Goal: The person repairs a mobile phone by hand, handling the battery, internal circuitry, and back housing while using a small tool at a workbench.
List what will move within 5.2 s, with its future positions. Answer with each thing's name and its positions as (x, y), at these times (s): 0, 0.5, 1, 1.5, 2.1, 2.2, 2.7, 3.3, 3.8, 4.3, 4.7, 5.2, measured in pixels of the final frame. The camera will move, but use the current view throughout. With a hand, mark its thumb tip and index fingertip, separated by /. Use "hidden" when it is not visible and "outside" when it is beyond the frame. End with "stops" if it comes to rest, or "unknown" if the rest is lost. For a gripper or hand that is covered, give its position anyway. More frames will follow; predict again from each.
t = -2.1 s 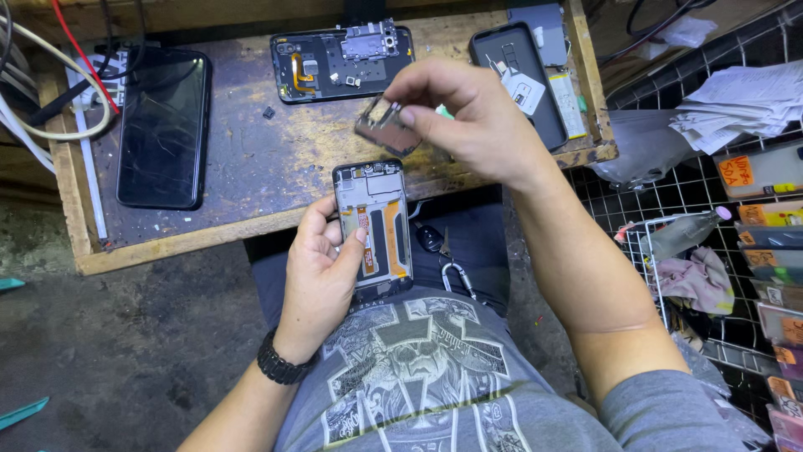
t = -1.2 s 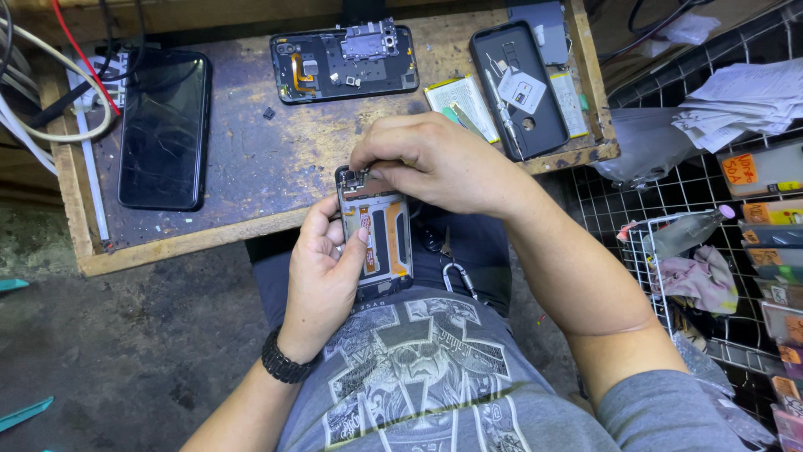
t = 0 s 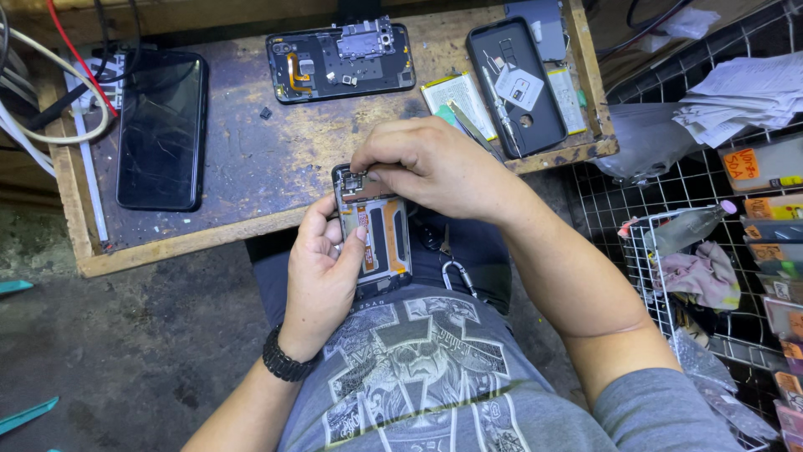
opened phone chassis with orange flex cable: (373, 231) (372, 231) (373, 232) (372, 240) (377, 247) (378, 251) (377, 262) (374, 264) (374, 263) (370, 263) (372, 267) (372, 270)
phone motherboard with copper shield: (366, 185) (363, 188) (363, 188) (354, 197) (373, 199) (374, 204) (375, 216) stops
left hand: (365, 228)/(357, 192) (363, 228)/(355, 193) (363, 228)/(355, 194) (360, 235)/(352, 200) (365, 245)/(359, 208) (365, 250)/(359, 212) (357, 230)/(352, 203) (364, 224)/(353, 197) (366, 218)/(352, 198) (357, 216)/(346, 200) (352, 215)/(344, 203) (342, 217)/(351, 203)
right hand: (375, 180)/(362, 166) (374, 184)/(361, 172) (372, 184)/(359, 170) (360, 195)/(351, 178) (406, 183)/(397, 160) (406, 190)/(398, 164) (394, 223)/(378, 195) (400, 208)/(385, 192) (390, 214)/(376, 194) (390, 245)/(373, 183) (363, 240)/(359, 191) (361, 240)/(361, 197)

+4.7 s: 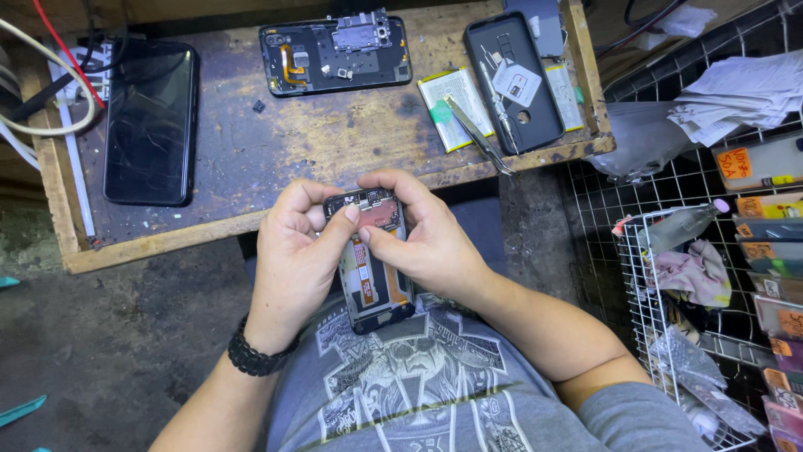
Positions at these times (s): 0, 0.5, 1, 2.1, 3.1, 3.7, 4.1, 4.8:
left hand: (352, 208)/(344, 196) (342, 210)/(351, 196) (360, 223)/(351, 196) (360, 222)/(351, 199) (358, 226)/(348, 199) (380, 230)/(345, 197) (366, 225)/(349, 197) (366, 225)/(357, 201)
right hand: (363, 234)/(359, 184) (360, 234)/(361, 190) (385, 234)/(368, 185) (392, 225)/(383, 187) (393, 225)/(380, 194) (386, 229)/(375, 195) (386, 229)/(373, 198) (387, 213)/(375, 196)

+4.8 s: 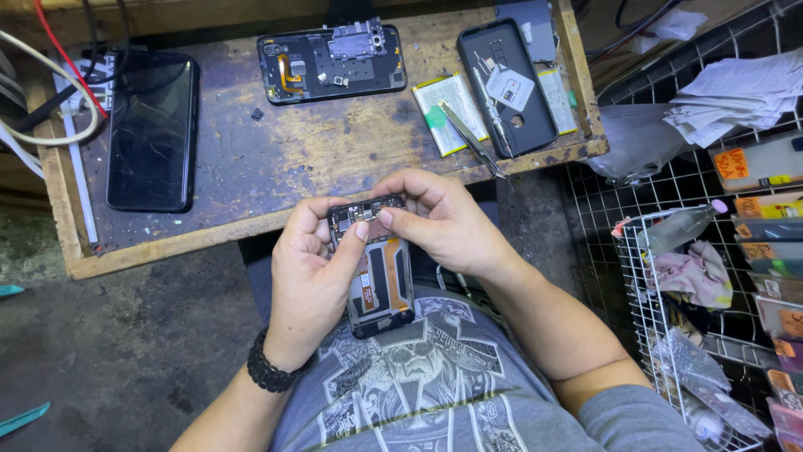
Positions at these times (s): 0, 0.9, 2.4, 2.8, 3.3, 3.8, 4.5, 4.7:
opened phone chassis with orange flex cable: (374, 266) (326, 212) (332, 196) stops
phone motherboard with copper shield: (370, 222) (345, 190) (359, 179) stops
small square camera module: (340, 80) (340, 80) hidden hidden hidden hidden (351, 146) (352, 144)
left hand: (364, 225)/(354, 202) (356, 248)/(349, 185) (356, 237)/(358, 174) stops
right hand: (384, 213)/(373, 197) (412, 185)/(407, 162) (345, 79)/(342, 68) (354, 79)/(349, 72) (355, 82)/(355, 73) (357, 85)/(354, 74) (368, 140)/(360, 139) (365, 141)/(360, 137)

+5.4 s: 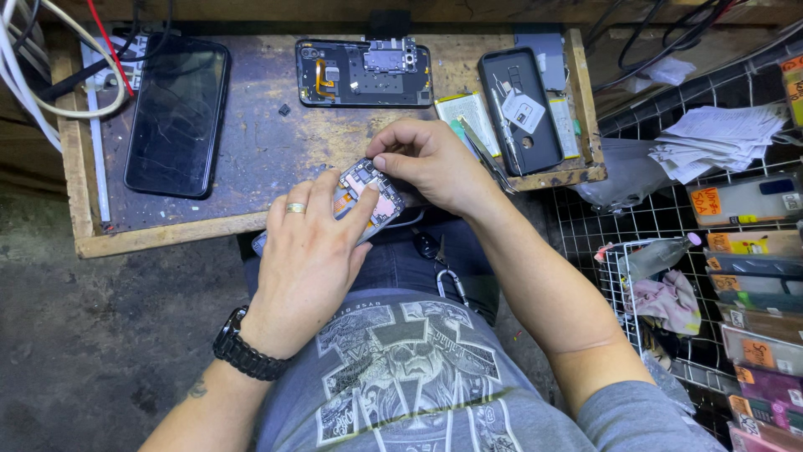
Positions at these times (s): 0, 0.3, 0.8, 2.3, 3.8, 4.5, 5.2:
right hand: (378, 162)/(370, 157) (375, 169)/(366, 152) (372, 172)/(361, 157) (370, 175)/(363, 166) (371, 176)/(355, 155) (365, 162)/(359, 149) (356, 93)/(350, 82)

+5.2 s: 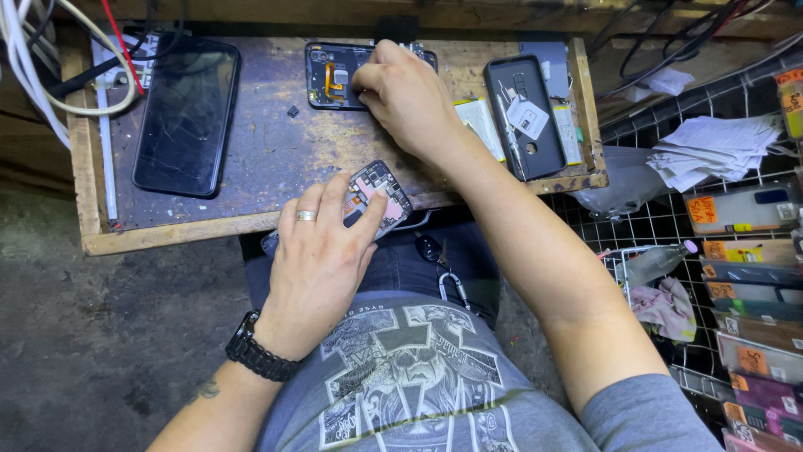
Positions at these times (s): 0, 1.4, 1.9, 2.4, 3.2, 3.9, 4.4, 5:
right hand: (363, 97)/(358, 86) (393, 178)/(371, 157) (391, 186)/(369, 169) (393, 170)/(379, 148) (382, 178)/(373, 159) (384, 184)/(374, 164) (386, 183)/(375, 162) (390, 186)/(383, 173)

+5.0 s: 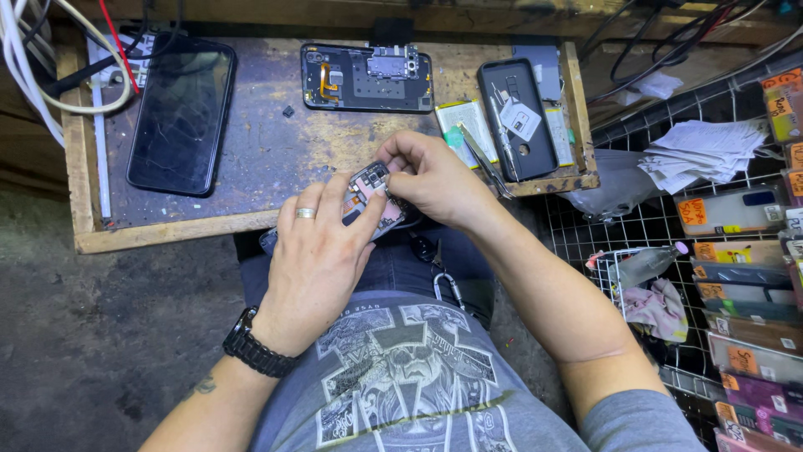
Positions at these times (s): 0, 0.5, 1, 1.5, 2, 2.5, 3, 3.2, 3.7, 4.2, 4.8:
opened phone chassis with orange flex cable: (351, 211) (351, 211) (352, 210) (354, 211) (356, 212) (355, 212) (335, 168) (343, 162) (360, 157) (357, 161) (353, 158)
phone motherboard with copper shield: (378, 195) (377, 196) (378, 195) (382, 196) (382, 200) (384, 200) (364, 157) (375, 154) (399, 151) (398, 156) (400, 150)
left hand: (368, 239)/(382, 190) (368, 241)/(382, 189) (367, 238)/(383, 189) (370, 241)/(384, 191) (370, 243)/(385, 197) (372, 249)/(386, 193) (347, 213)/(356, 152) (354, 203)/(372, 151) (365, 188)/(396, 150) (365, 188)/(395, 149) (288, 185)/(277, 145)
right hand: (388, 182)/(381, 169) (388, 182)/(383, 169) (391, 182)/(385, 170) (391, 180)/(383, 168) (384, 175)/(385, 170) (388, 166)/(381, 162) (441, 154)/(436, 140) (446, 155)/(443, 141) (451, 159)/(449, 142) (458, 154)/(459, 135) (485, 176)/(494, 152)

